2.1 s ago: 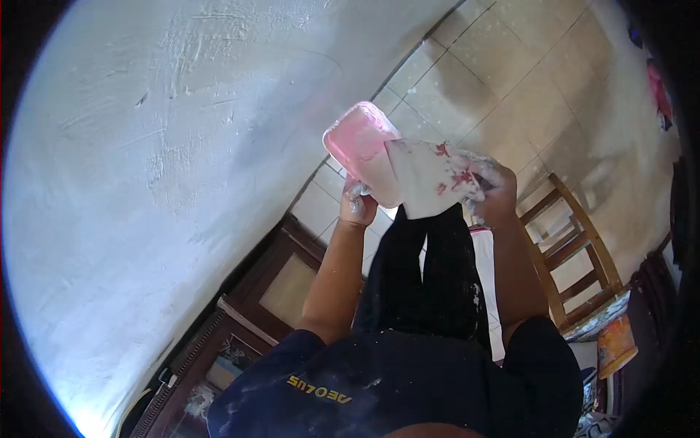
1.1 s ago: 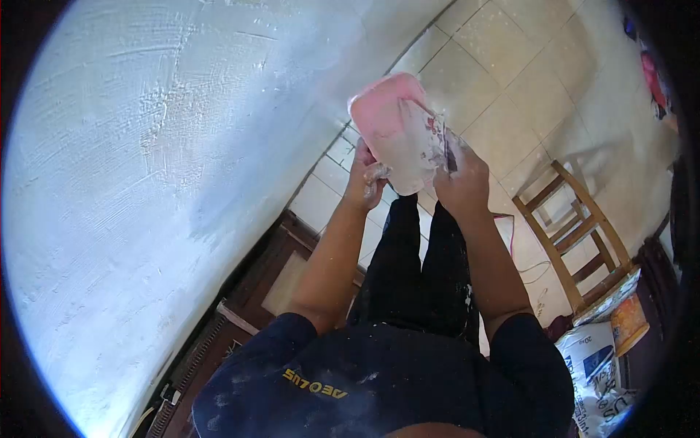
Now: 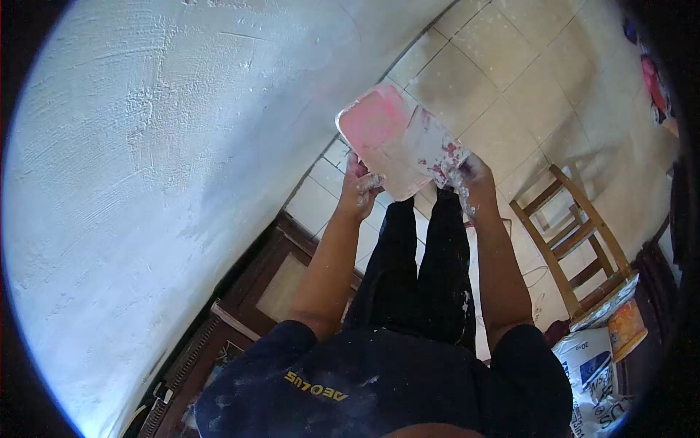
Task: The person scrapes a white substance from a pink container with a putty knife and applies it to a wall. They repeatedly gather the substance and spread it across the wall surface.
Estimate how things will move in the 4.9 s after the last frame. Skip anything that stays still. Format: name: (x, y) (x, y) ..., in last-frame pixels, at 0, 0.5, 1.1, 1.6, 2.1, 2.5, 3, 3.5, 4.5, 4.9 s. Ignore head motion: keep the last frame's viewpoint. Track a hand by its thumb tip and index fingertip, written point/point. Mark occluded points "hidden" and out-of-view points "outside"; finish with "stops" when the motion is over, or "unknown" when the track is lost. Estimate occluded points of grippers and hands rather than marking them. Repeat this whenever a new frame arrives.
pink plastic container: (386, 140) (388, 144) (371, 145) (338, 178) (351, 177) (352, 174) (353, 178) (353, 181) (353, 189) (356, 193)
wide putty knife: (435, 150) (430, 177) (439, 127) (377, 65) (387, 69) (384, 49) (379, 51) (363, 62) (350, 66) (356, 51)
left hand: (380, 175)/(369, 141) (381, 180)/(370, 147) (372, 173)/(370, 153) (337, 204)/(332, 180) (347, 202)/(343, 178) (348, 201)/(342, 175) (345, 204)/(342, 180) (346, 209)/(347, 183) (347, 218)/(349, 192) (348, 220)/(350, 195)
right hand: (448, 168)/(448, 153) (476, 181)/(447, 178) (466, 135)/(461, 120) (394, 73)/(387, 68) (402, 80)/(397, 75) (400, 58)/(391, 55) (399, 62)/(392, 57) (377, 71)/(372, 63) (366, 72)/(358, 67) (385, 64)/(369, 60)

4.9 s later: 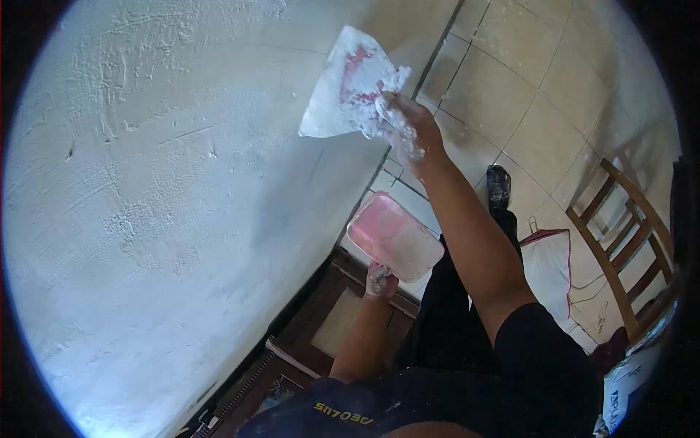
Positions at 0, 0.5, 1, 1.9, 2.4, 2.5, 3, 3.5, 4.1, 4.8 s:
pink plastic container: (395, 237) (393, 240) (396, 240) (396, 244) (388, 242) (388, 243) (390, 241) (390, 246) (389, 245) (384, 248)
wide putty knife: (354, 90) (361, 86) (378, 77) (395, 138) (394, 141) (381, 134) (410, 130) (395, 151) (388, 150) (327, 171)
left hand: (387, 268)/(390, 238) (386, 271)/(389, 242) (389, 271)/(391, 242) (390, 275)/(390, 245) (381, 273)/(383, 244) (383, 272)/(385, 242) (383, 271)/(387, 241) (380, 273)/(392, 244) (379, 270)/(388, 246) (372, 272)/(382, 249)
right hand: (388, 99)/(373, 95) (400, 98)/(382, 93) (412, 92)/(400, 82) (417, 150)/(412, 146) (412, 151)/(408, 148) (405, 147)/(398, 142) (430, 146)/(424, 141) (414, 159)/(406, 152) (409, 162)/(403, 153) (356, 176)/(351, 172)

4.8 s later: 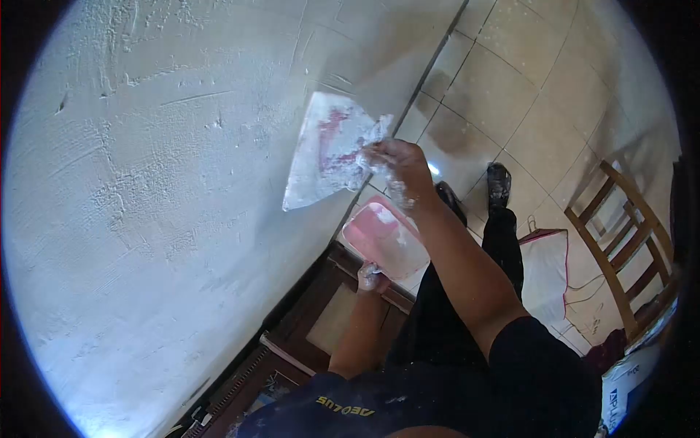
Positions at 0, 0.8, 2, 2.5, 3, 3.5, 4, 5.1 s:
pink plastic container: (385, 239) (383, 241) (399, 202) (451, 202) (445, 188) (441, 181) (441, 185) (351, 236)
wide putty knife: (334, 150) (395, 139) (461, 233) (520, 225) (503, 196) (492, 207) (483, 212) (397, 266)
left hand: (373, 263)/(383, 240) (371, 266)/(380, 243) (402, 250)/(389, 207) (453, 272)/(433, 201) (460, 261)/(430, 184) (461, 264)/(429, 190) (456, 265)/(420, 191) (356, 279)/(351, 238)
right hand: (364, 155)/(359, 152) (410, 149)/(412, 150) (501, 261)/(499, 222) (537, 264)/(541, 206) (531, 241)/(524, 197) (528, 246)/(521, 223) (513, 246)/(508, 220) (431, 291)/(423, 276)

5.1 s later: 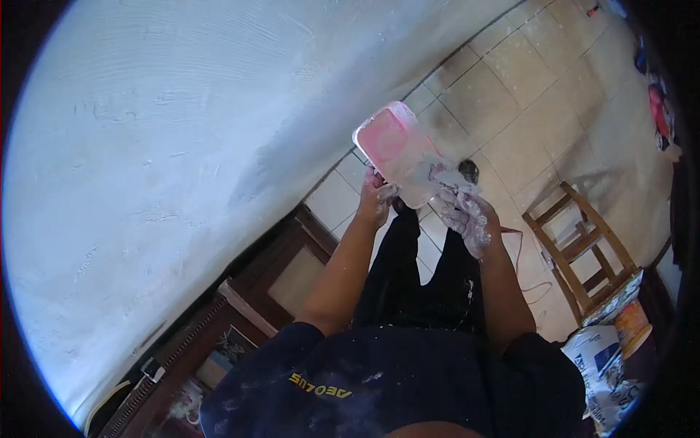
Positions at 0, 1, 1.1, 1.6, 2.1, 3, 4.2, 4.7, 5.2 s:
pink plastic container: (396, 152) (384, 149) (387, 149) (378, 188) (378, 191) (381, 188) (389, 189) (408, 202) (415, 212)
wide putty knife: (435, 180) (435, 173) (440, 153) (402, 82) (405, 89) (409, 59) (423, 57) (427, 69) (422, 65)
left hand: (397, 187)/(389, 158) (385, 178)/(385, 158) (385, 173)/(390, 158) (370, 210)/(375, 194) (371, 211)/(375, 194) (372, 207)/(377, 189) (376, 211)/(380, 191) (394, 221)/(396, 195) (396, 234)/(398, 200)
right hand: (464, 199)/(452, 192) (452, 177)/(450, 161) (458, 155)/(454, 142) (417, 87)/(409, 80) (418, 96)/(413, 89) (431, 67)/(418, 60) (439, 65)/(428, 63) (443, 95)/(432, 87) (440, 83)/(430, 72)

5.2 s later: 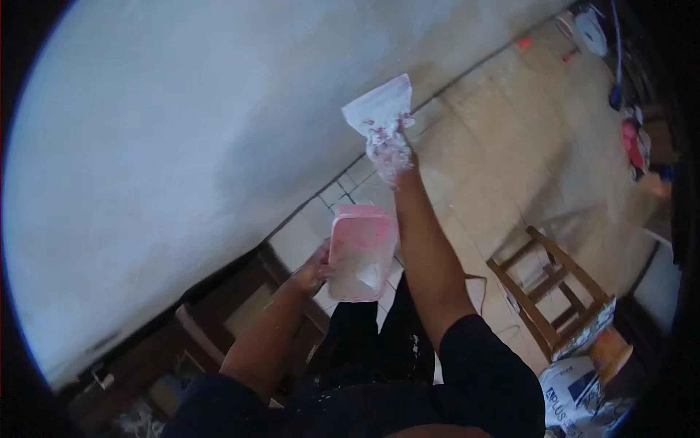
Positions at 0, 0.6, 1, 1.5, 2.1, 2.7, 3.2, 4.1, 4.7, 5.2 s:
pink plastic container: (362, 253) (347, 259) (339, 255) (326, 228) (327, 229) (320, 236) (321, 236) (331, 224) (409, 190) (445, 187)
wide putty knife: (382, 109) (375, 135) (358, 109) (387, 103) (350, 136) (356, 141) (365, 135) (386, 185) (437, 195) (458, 192)
left hand: (340, 272)/(348, 240) (323, 276)/(334, 248) (322, 275)/(331, 249) (309, 243)/(318, 229) (312, 244)/(322, 232) (305, 251)/(314, 241) (309, 249)/(316, 238) (318, 237)/(324, 224) (398, 220)/(393, 185) (434, 219)/(428, 182)
right hand: (397, 127)/(389, 117) (386, 146)/(381, 139) (375, 125)/(367, 116) (399, 119)/(390, 112) (361, 144)/(356, 140) (365, 154)/(360, 150) (375, 148)/(372, 144) (400, 198)/(395, 191) (449, 217)/(450, 206) (473, 207)/(472, 196)

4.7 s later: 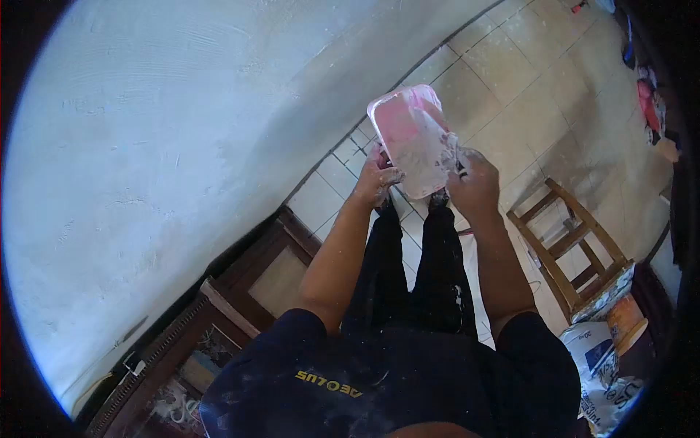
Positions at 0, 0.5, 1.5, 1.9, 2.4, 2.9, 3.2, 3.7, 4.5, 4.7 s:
pink plastic container: (411, 140) (449, 135) (371, 158) (328, 176) (308, 184) (305, 213) (299, 232) (299, 228) (306, 225) (307, 225)
wide putty knife: (439, 143) (462, 140) (415, 177) (367, 208) (338, 200) (312, 122) (320, 130) (324, 127) (341, 133) (343, 97)
left hand: (401, 172)/(394, 137) (439, 170)/(431, 131) (370, 192)/(359, 164) (323, 204)/(319, 181) (306, 208)/(308, 190) (300, 237)/(301, 217) (293, 253)/(296, 234) (294, 251)/(299, 228) (295, 246)/(301, 224) (297, 245)/(304, 224)
right hand: (453, 167)/(453, 155) (479, 155)/(477, 144) (452, 190)/(433, 184) (396, 205)/(379, 206) (353, 209)/(362, 188) (316, 126)/(315, 120) (328, 132)/(323, 126) (340, 137)/(334, 129) (356, 137)/(352, 135) (360, 111)/(352, 99)

